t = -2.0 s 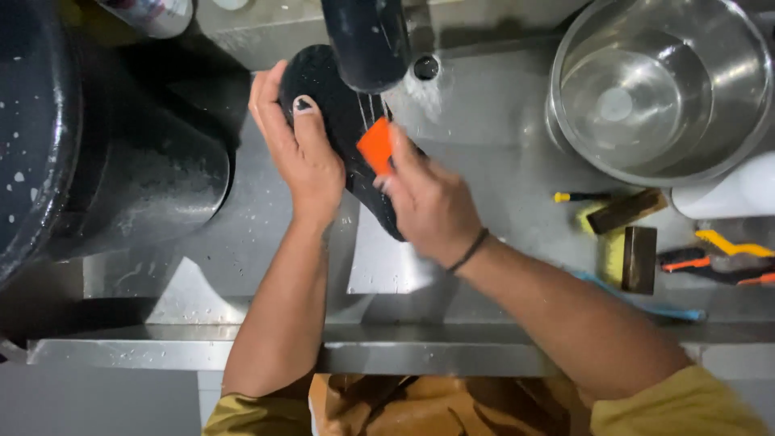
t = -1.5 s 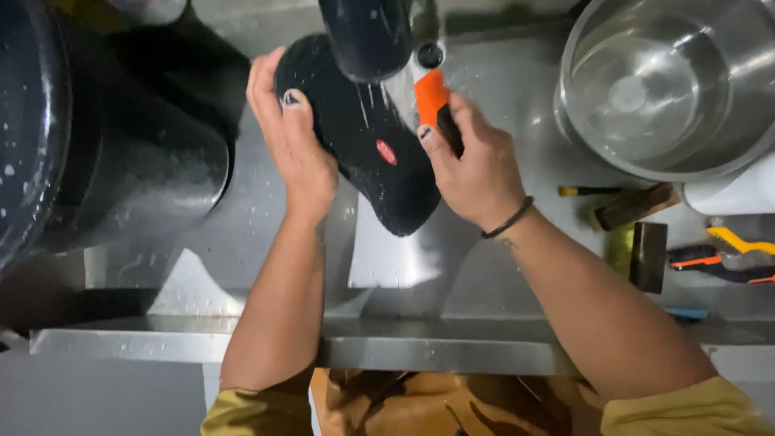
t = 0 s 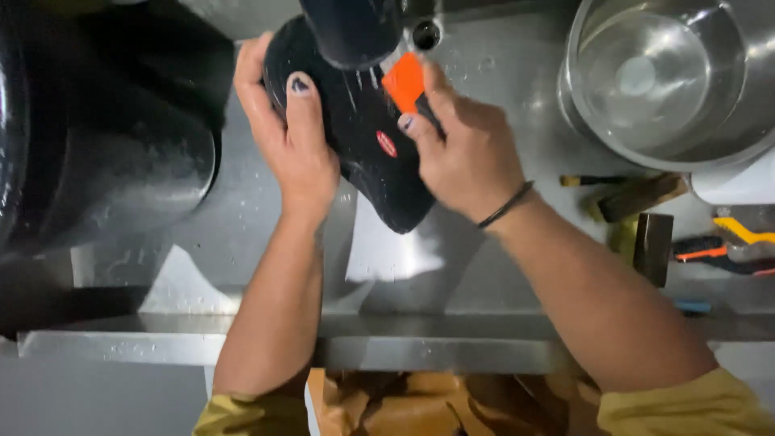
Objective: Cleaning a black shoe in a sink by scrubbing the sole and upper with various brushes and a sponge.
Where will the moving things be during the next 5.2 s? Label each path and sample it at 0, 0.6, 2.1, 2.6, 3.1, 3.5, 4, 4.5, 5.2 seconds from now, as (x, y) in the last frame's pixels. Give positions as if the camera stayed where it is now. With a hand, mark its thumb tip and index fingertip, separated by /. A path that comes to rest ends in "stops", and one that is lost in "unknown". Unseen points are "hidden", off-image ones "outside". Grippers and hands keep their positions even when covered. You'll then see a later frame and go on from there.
black shoe: (361, 127) (336, 114) (344, 116) (362, 128) (361, 123) (354, 126) (350, 129) (353, 119) (352, 118)
orange and black brush with a wide head: (419, 104) (377, 129) (384, 132) (445, 98) (477, 165) (542, 173) stops
small black screwdriver with a yellow cap: (595, 180) (595, 180) (595, 180) (595, 180) (595, 180) (595, 180) (582, 186) (487, 130) (435, 155)
left hand: (296, 83)/(273, 43) (289, 83)/(271, 46) (300, 83)/(283, 47) (290, 83)/(274, 38) (293, 76)/(282, 34) (275, 79)/(277, 37) (265, 90)/(258, 40) (267, 83)/(260, 36) (270, 91)/(260, 39)
right hand: (414, 119)/(423, 56) (382, 150)/(377, 94) (388, 154)/(384, 93) (460, 74)/(466, 78) (468, 167)/(484, 161) (639, 221)/(617, 228) (607, 201)/(596, 198) (442, 132)/(453, 123) (406, 138)/(416, 146)

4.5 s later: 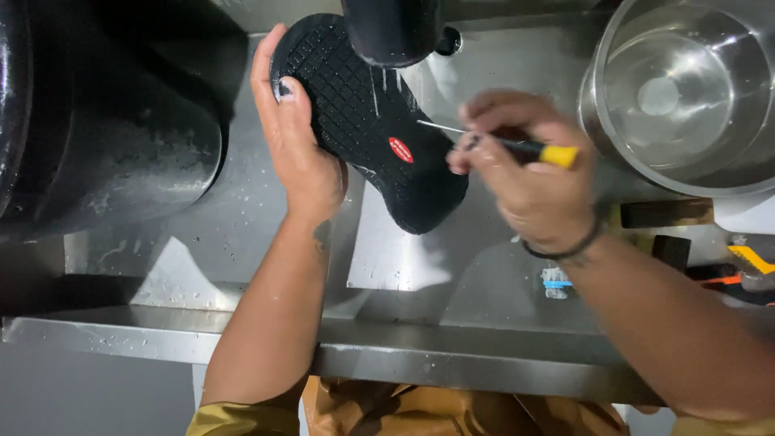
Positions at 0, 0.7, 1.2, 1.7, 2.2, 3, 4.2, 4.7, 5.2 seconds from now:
small black screwdriver with a yellow cap: (515, 147) (459, 169) (463, 174) (449, 185) (444, 188) (472, 159) (451, 175) (471, 152) (469, 156)
right hand: (464, 145)/(477, 136) (427, 149)/(438, 158) (432, 150)/(444, 163) (417, 159)/(424, 165) (417, 163)/(417, 175) (439, 139)/(449, 144) (422, 149)/(424, 156) (436, 125)/(443, 128) (429, 135)/(436, 141)

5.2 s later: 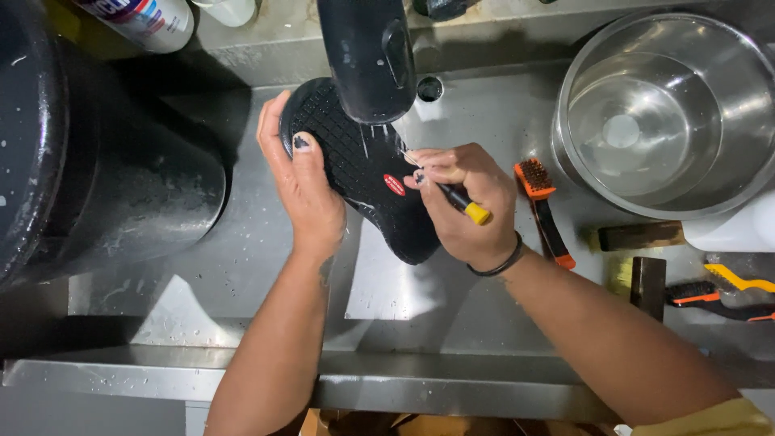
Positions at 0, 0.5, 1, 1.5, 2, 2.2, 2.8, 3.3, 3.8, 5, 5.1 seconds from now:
small black screwdriver with a yellow cap: (451, 193) (443, 210) (452, 198) (447, 206) (449, 200) (445, 200) (436, 213) (471, 183) (465, 177) (474, 151) (473, 154)
right hand: (416, 175)/(422, 180) (406, 192)/(411, 194) (419, 176)/(425, 184) (406, 187)/(417, 188) (409, 181)/(420, 186) (405, 183)/(415, 183) (398, 196)/(403, 198) (436, 161)/(440, 168) (425, 162)/(433, 166) (443, 146)/(451, 150) (442, 149)/(450, 155)

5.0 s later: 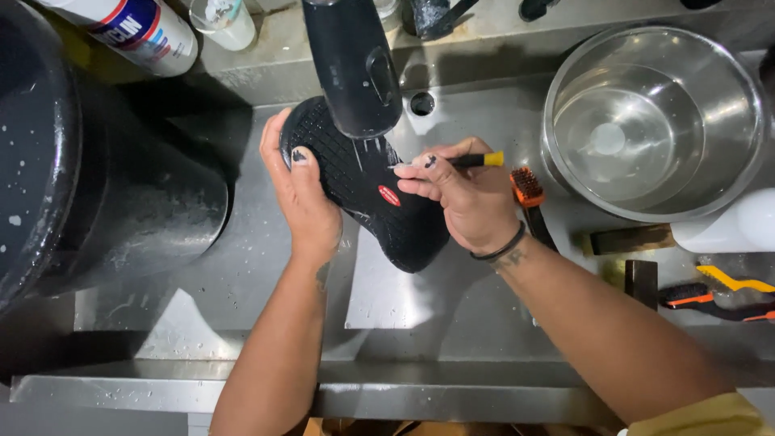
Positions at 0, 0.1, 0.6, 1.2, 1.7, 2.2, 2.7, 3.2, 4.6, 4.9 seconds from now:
small black screwdriver with a yellow cap: (458, 161) (457, 164) (455, 169) (442, 192) (436, 190) (428, 213) (441, 163) (436, 176) (456, 150) (452, 157)
right hand: (428, 158)/(437, 161) (428, 160)/(435, 165) (424, 169)/(429, 172) (402, 193)/(421, 197) (400, 185)/(407, 180) (388, 199)/(387, 191) (416, 165)/(421, 162) (401, 180)/(410, 181) (432, 153)/(437, 151) (417, 158)/(424, 157)

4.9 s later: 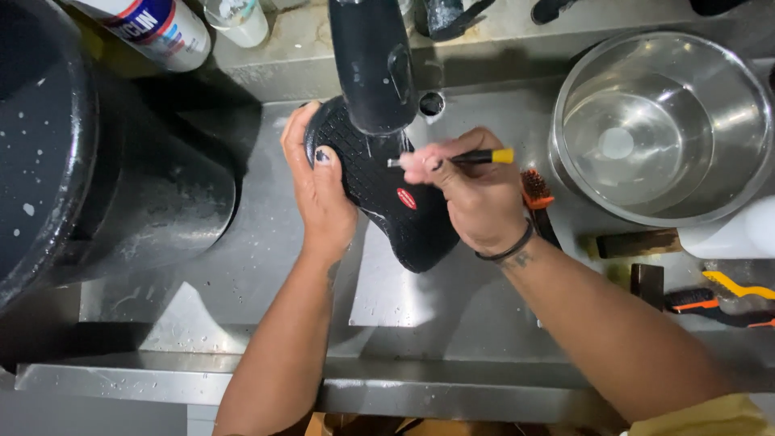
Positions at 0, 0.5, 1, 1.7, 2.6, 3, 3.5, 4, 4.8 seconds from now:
black shoe: (383, 182) (367, 179) stops
small black screwdriver with a yellow cap: (466, 157) (461, 185) (495, 153) (447, 219) (442, 224) (450, 213) (464, 187) (470, 181) (452, 205)
left hand: (319, 151)/(311, 108) (291, 142)/(289, 109) (295, 146)/(300, 111) (298, 149)/(298, 112) (301, 147)/(299, 114) (297, 142)/(297, 112) stops
right hand: (431, 158)/(438, 157) (428, 193)/(438, 190) (465, 154)/(469, 160) (423, 205)/(427, 216) (416, 216)/(414, 219) (420, 212)/(422, 218) (429, 187)/(446, 183) (441, 170)/(455, 172) (419, 208)/(428, 205)

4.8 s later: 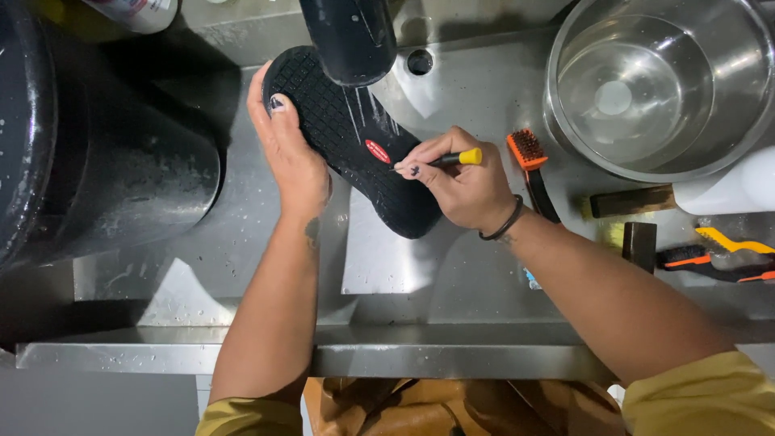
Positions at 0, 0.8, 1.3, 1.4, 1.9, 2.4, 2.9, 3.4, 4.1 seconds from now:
small black screwdriver with a yellow cap: (442, 161) (427, 170) (430, 174) (434, 172) (425, 175) (432, 165) (432, 167) (434, 166) (438, 176)
right hand: (408, 166)/(417, 163) (401, 171)/(406, 174) (405, 176)/(407, 179) (404, 176)/(412, 172) (398, 177)/(404, 177) (402, 166)/(409, 166) (400, 173)/(410, 171) (403, 171)/(409, 167) (419, 191)/(418, 194)

